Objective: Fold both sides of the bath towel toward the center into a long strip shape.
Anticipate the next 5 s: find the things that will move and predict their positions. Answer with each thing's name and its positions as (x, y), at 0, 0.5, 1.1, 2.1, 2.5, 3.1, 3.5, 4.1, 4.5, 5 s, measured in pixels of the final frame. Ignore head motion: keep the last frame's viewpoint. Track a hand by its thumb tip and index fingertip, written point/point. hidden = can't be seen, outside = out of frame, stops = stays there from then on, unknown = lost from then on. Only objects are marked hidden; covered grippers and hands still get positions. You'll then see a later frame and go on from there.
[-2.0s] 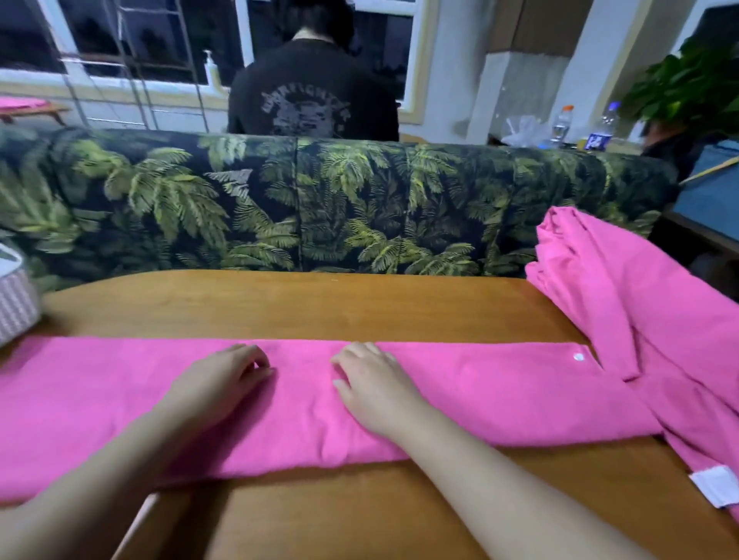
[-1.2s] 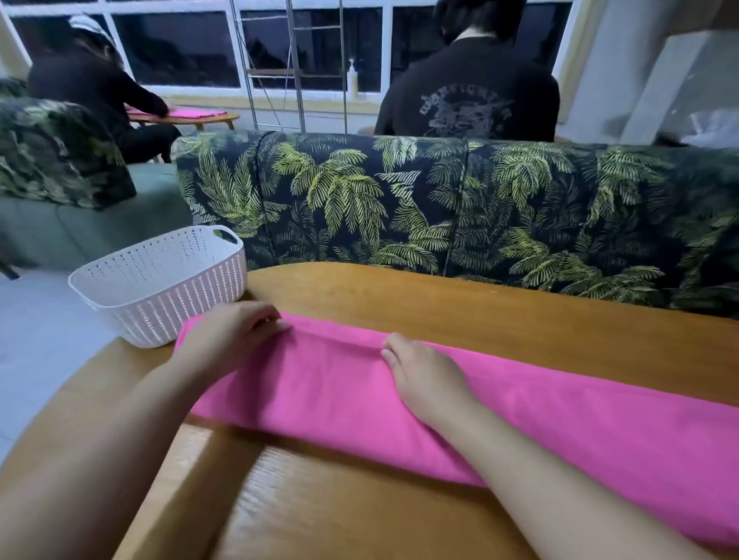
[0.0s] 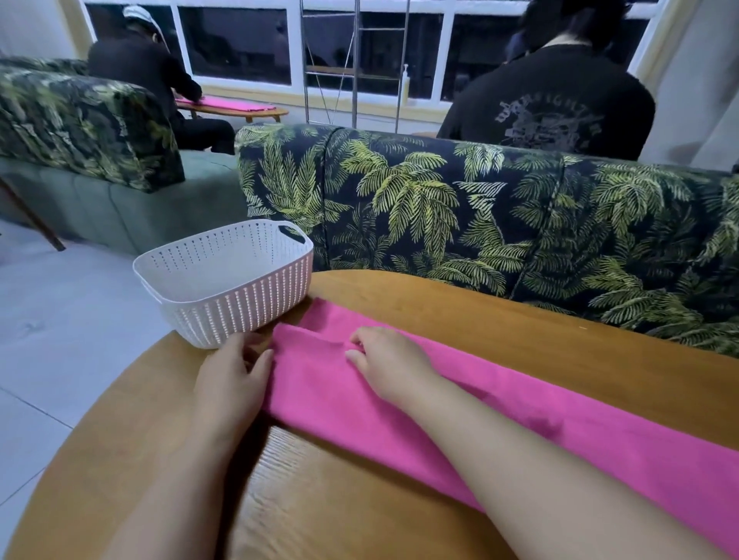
pink bath towel: (525, 450) (507, 436) (506, 429) (490, 427) (494, 428) (537, 458) (559, 463) (547, 451) (558, 463) (560, 496)
left hand: (271, 348)/(264, 341) (290, 339)/(266, 308) (265, 345)/(255, 339) (251, 359)/(252, 336) (242, 373)/(262, 355) (273, 368)/(286, 360) (314, 364)/(304, 338) (365, 341)/(368, 325) (395, 362)/(377, 345) (373, 370)/(361, 366)
right hand: (345, 347)/(354, 346) (328, 304)/(329, 311) (323, 297)/(330, 301) (291, 312)/(294, 313) (290, 314)/(313, 307) (471, 374)/(479, 388) (515, 391)/(535, 407) (540, 364)/(553, 391) (606, 421)/(623, 448) (635, 446)/(660, 474)

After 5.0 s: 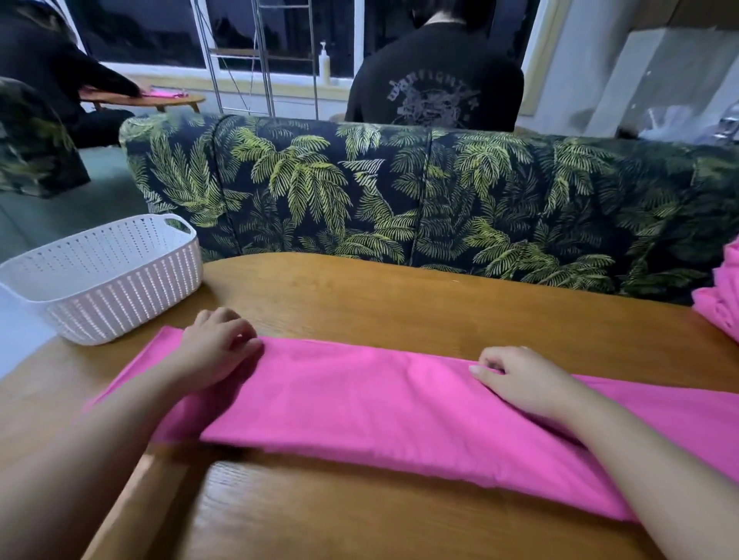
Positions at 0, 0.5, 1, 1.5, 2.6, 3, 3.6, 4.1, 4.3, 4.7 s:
pink bath towel: (416, 416) (408, 411) (406, 406) (403, 411) (434, 413) (444, 418) (451, 420) (455, 425) (458, 428) (467, 436)
left hand: (262, 341)/(253, 339) (262, 329)/(246, 329) (203, 330)/(208, 328) (265, 337)/(253, 318) (466, 414)/(447, 358) (466, 426)/(444, 357) (606, 449)/(568, 381) (633, 479)/(587, 393) (642, 506)/(600, 409) outside/(645, 440)
right hand: (469, 367)/(485, 384) (467, 357)/(488, 369) (329, 352)/(326, 342) (345, 364)/(339, 339) (569, 380)/(570, 378) (597, 376)/(615, 382) outside outside outside (705, 486)/(707, 435)

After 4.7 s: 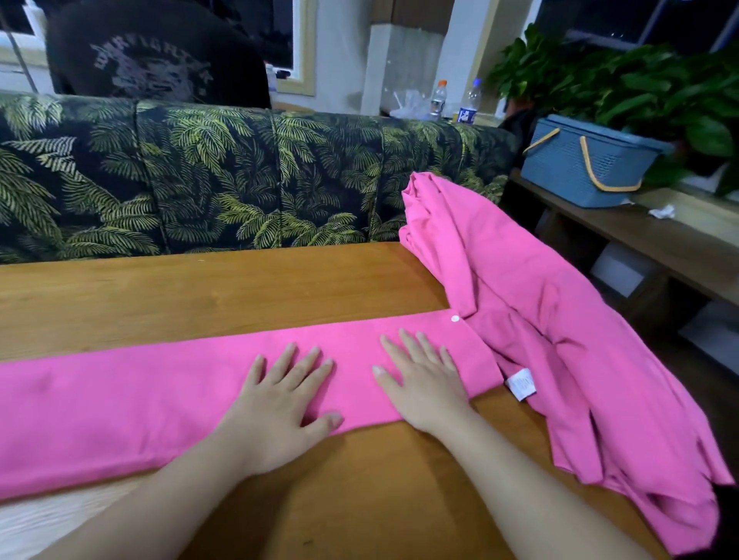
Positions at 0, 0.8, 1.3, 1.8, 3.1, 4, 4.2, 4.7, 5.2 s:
pink bath towel: (173, 404) (154, 407) (145, 405) (130, 408) (131, 419) (260, 394) (261, 394) (271, 394) (264, 396)
left hand: (344, 425)/(332, 348) (232, 399)/(236, 357) outside/(30, 376) outside (186, 471)/(227, 395) (423, 378)/(443, 368) (451, 377)/(473, 337) (477, 397)/(466, 374) (422, 374)/(426, 334)
right hand: (376, 365)/(383, 330) (269, 378)/(276, 339) (122, 401)/(133, 353) (87, 414)/(130, 353) (295, 419)/(305, 383) (469, 407)/(441, 365) (468, 410)/(437, 376) (488, 361)/(481, 367) (447, 378)/(442, 366)

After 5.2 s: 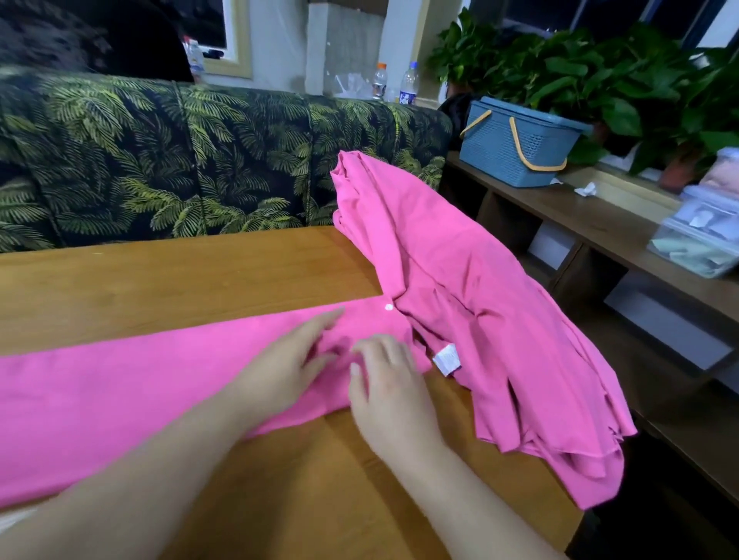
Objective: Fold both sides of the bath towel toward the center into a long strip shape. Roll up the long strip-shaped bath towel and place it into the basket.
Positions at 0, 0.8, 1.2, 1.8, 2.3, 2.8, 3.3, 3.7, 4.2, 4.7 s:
pink bath towel: (156, 398) (75, 360) (87, 350) outside outside outside outside outside outside outside
left hand: (344, 358)/(349, 316) (33, 385)/(73, 335) (103, 325)/(108, 293) outside outside outside outside outside outside outside
right hand: (366, 360)/(362, 348) (236, 253)/(246, 232) (112, 329)/(150, 294) outside outside outside outside outside outside outside

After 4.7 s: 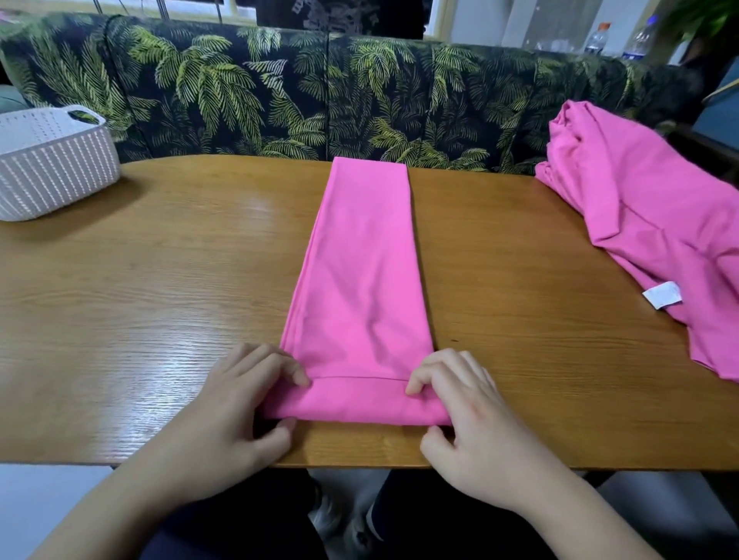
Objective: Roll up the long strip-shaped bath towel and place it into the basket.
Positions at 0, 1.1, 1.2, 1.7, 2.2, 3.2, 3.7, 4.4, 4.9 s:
pink bath towel: (361, 277) (361, 273) (361, 270) (364, 264) (361, 288) (359, 289) (360, 280) (363, 262) (360, 251)
left hand: (293, 423)/(313, 386) (303, 385)/(329, 378) (335, 405)/(331, 372) (325, 343)/(327, 341) (313, 392)/(342, 394) (337, 365)/(339, 367) (345, 399)/(342, 354) (339, 374)/(344, 319) (343, 338)/(337, 279)
right hand: (430, 428)/(405, 395) (422, 376)/(408, 377) (404, 378)/(401, 370) (400, 362)/(405, 339) (409, 360)/(423, 369) (390, 386)/(392, 361) (401, 356)/(404, 352) (389, 342)/(387, 309) (391, 290)/(399, 297)

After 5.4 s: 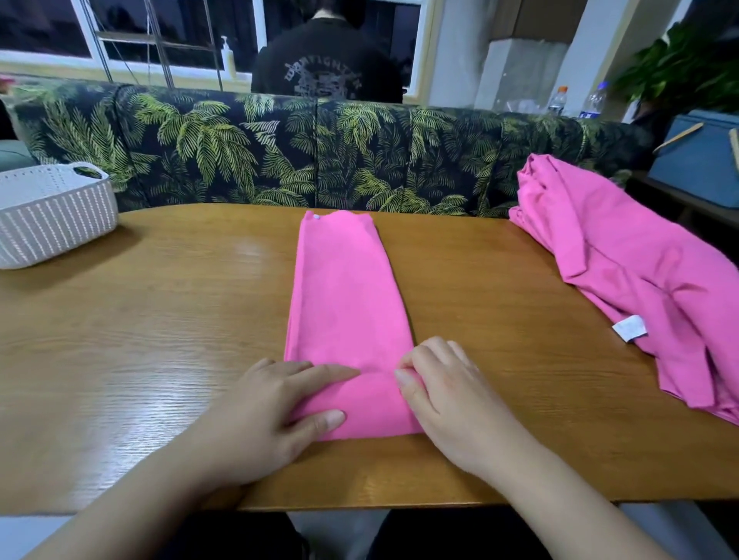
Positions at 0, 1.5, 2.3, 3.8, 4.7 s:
pink bath towel: (348, 335) (342, 306) (360, 325) (368, 343) (366, 316)
left hand: (348, 412)/(361, 358) (355, 358)/(343, 329) (350, 400)/(345, 341) (368, 391)/(360, 344) (363, 365)/(366, 318)
right hand: (395, 374)/(394, 375) (370, 392)/(377, 331) (381, 363)/(397, 345) (406, 359)/(411, 333) (398, 335)/(400, 309)

